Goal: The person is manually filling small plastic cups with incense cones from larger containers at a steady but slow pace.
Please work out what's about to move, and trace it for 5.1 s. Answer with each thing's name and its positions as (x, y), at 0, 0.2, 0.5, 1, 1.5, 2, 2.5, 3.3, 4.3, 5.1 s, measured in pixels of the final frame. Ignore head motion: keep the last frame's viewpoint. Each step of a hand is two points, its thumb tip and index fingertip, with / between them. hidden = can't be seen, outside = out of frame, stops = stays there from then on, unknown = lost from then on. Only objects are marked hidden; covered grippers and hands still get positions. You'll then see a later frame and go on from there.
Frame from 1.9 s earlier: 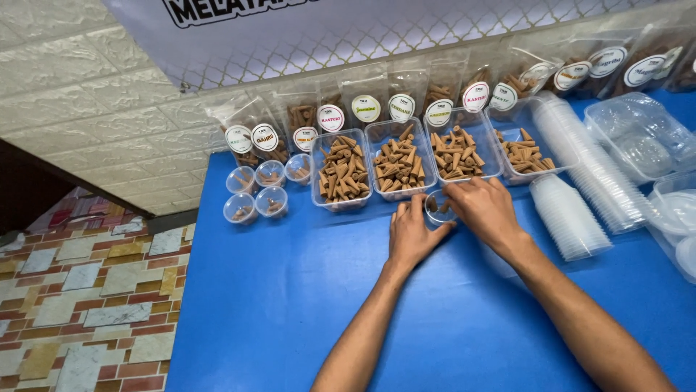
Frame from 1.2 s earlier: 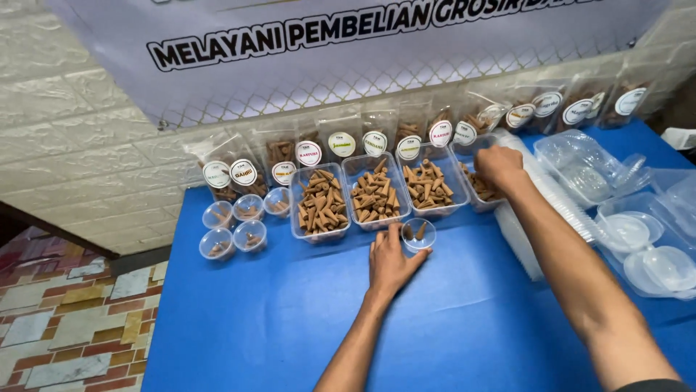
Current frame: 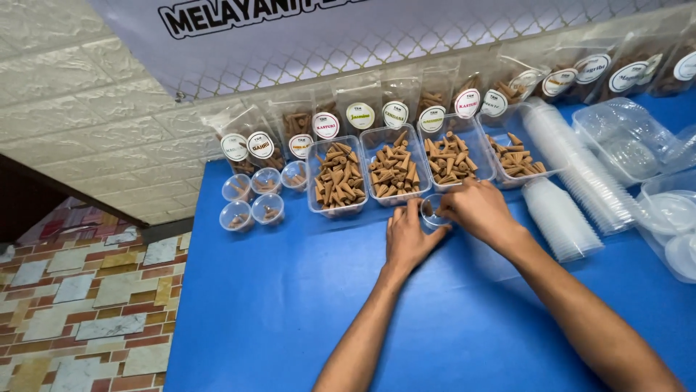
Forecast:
right hand: (444, 216)/(447, 210) (443, 215)/(448, 209) (444, 214)/(451, 211) (445, 214)/(449, 208) (508, 137)/(504, 134) (510, 147)/(508, 147) (457, 194)/(454, 188) (446, 218)/(449, 217) (507, 125)/(506, 125) (501, 122)/(506, 114)

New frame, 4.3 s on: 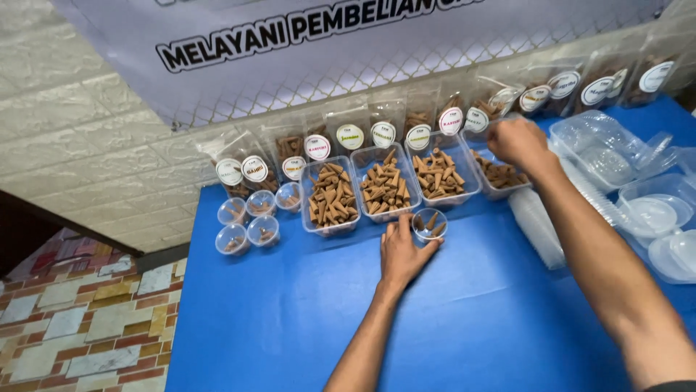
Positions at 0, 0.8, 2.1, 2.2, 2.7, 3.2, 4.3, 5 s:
small clear plastic cup: (430, 225) (430, 224) (426, 228) (426, 228) (431, 224) (436, 230) (644, 284) (640, 285)
left hand: (438, 244)/(416, 220) (439, 243)/(415, 220) (439, 243)/(415, 222) (439, 242)/(416, 222) (439, 243)/(416, 219) (443, 250)/(423, 224) (639, 305)/(626, 267) (638, 307)/(620, 269)
right hand: (488, 142)/(488, 142) (482, 139)/(487, 131) (427, 227)/(422, 222) (428, 222)/(421, 214) (436, 241)/(446, 202) (440, 246)/(448, 212) (645, 307)/(670, 270) outside

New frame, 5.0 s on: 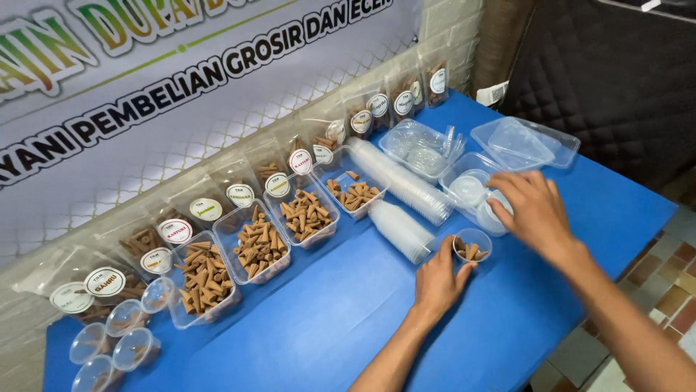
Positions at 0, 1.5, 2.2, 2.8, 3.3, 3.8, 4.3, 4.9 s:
small clear plastic cup: (471, 247) (450, 282) (291, 291) stops
round clear plastic lid: (496, 211) (444, 256) (295, 272) (307, 272) (301, 320) (297, 313) (308, 319) (300, 304)
left hand: (475, 266)/(455, 240) (454, 305)/(440, 273) (294, 311)/(276, 284) (293, 315)/(251, 283) (271, 313)/(282, 327) (267, 303)/(281, 316) (284, 306)/(291, 323) (276, 307)/(287, 322)
right hand: (492, 201)/(487, 184) (449, 286)/(437, 252) (293, 287)/(288, 257) (309, 287)/(300, 264) (311, 304)/(295, 311) (306, 294)/(299, 300) (308, 293)/(301, 300) (312, 285)/(305, 291)

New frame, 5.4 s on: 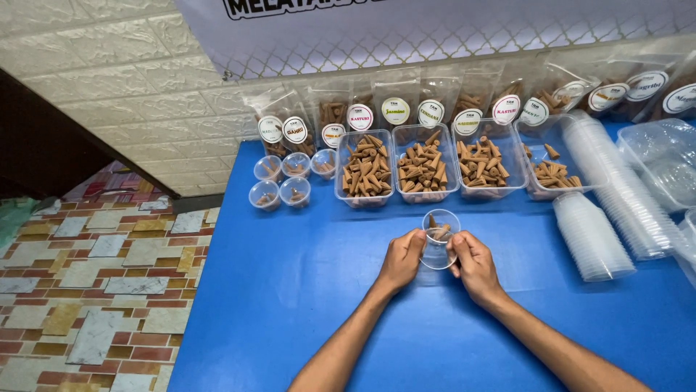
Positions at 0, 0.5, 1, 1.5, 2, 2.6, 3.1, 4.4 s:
round clear plastic lid: (437, 253) (436, 243) (434, 251) (439, 252) (453, 242) (477, 209) (454, 213) (440, 222)
left hand: (423, 230)/(422, 252) (420, 232)/(420, 251) (421, 231)/(418, 253) (423, 234)/(422, 253) (420, 228)/(422, 225) (450, 250)/(426, 204) (446, 252)/(426, 205) (442, 242)/(424, 209)
right hand: (457, 234)/(447, 248) (455, 235)/(446, 234) (452, 237)/(441, 242) (454, 237)/(442, 242) (475, 225)/(463, 231) (481, 209)/(484, 201) (466, 216)/(454, 210) (445, 243)/(454, 203)

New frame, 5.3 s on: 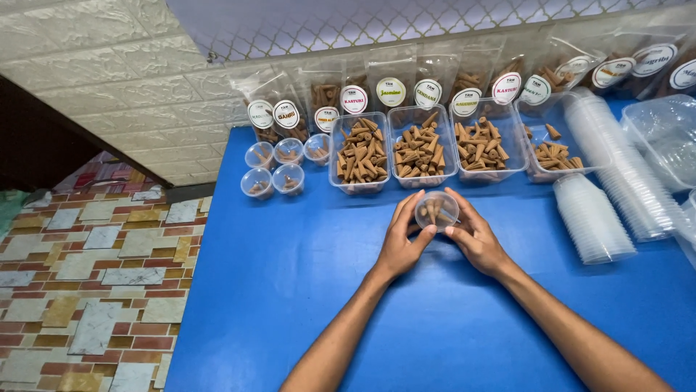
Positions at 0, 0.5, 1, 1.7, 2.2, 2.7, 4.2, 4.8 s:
small clear plastic cup: (436, 213) (433, 215) (435, 218) (428, 222) (429, 227) (439, 237) (425, 230) (326, 212)
round clear plastic lid: (436, 210) (433, 211) (435, 215) (427, 219) (429, 225) (438, 233) (425, 226) (325, 207)
left hand: (433, 227)/(422, 191) (430, 224)/(422, 194) (433, 227)/(418, 191) (420, 216)/(420, 188) (414, 214)/(425, 199) (429, 224)/(437, 208) (410, 219)/(420, 210) (328, 229)/(300, 213)
right hand: (448, 228)/(449, 187) (450, 224)/(445, 192) (456, 216)/(444, 197) (448, 216)/(438, 203) (444, 225)/(433, 209) (446, 216)/(437, 219) (418, 254)/(426, 211) (335, 243)/(334, 209)

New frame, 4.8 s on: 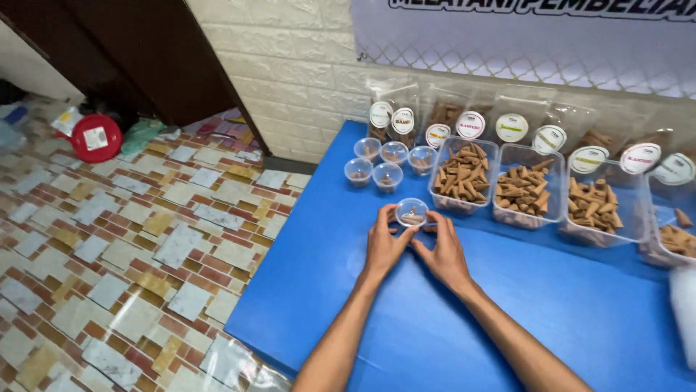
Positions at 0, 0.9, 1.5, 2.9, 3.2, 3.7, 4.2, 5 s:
small clear plastic cup: (411, 216) (415, 184) stops
round clear plastic lid: (411, 211) (415, 181) stops
small clear plastic cup: hidden hidden hidden outside outside outside (659, 358) (547, 256)
left hand: (417, 228)/(396, 205) (408, 210)/(409, 199) (408, 209)/(411, 204) outside outside outside (668, 385)/(689, 336) (547, 281)/(543, 235)
right hand: (416, 243)/(427, 212) (414, 222)/(411, 199) (415, 222)/(411, 202) outside outside outside (694, 352)/(684, 337) (561, 262)/(565, 242)

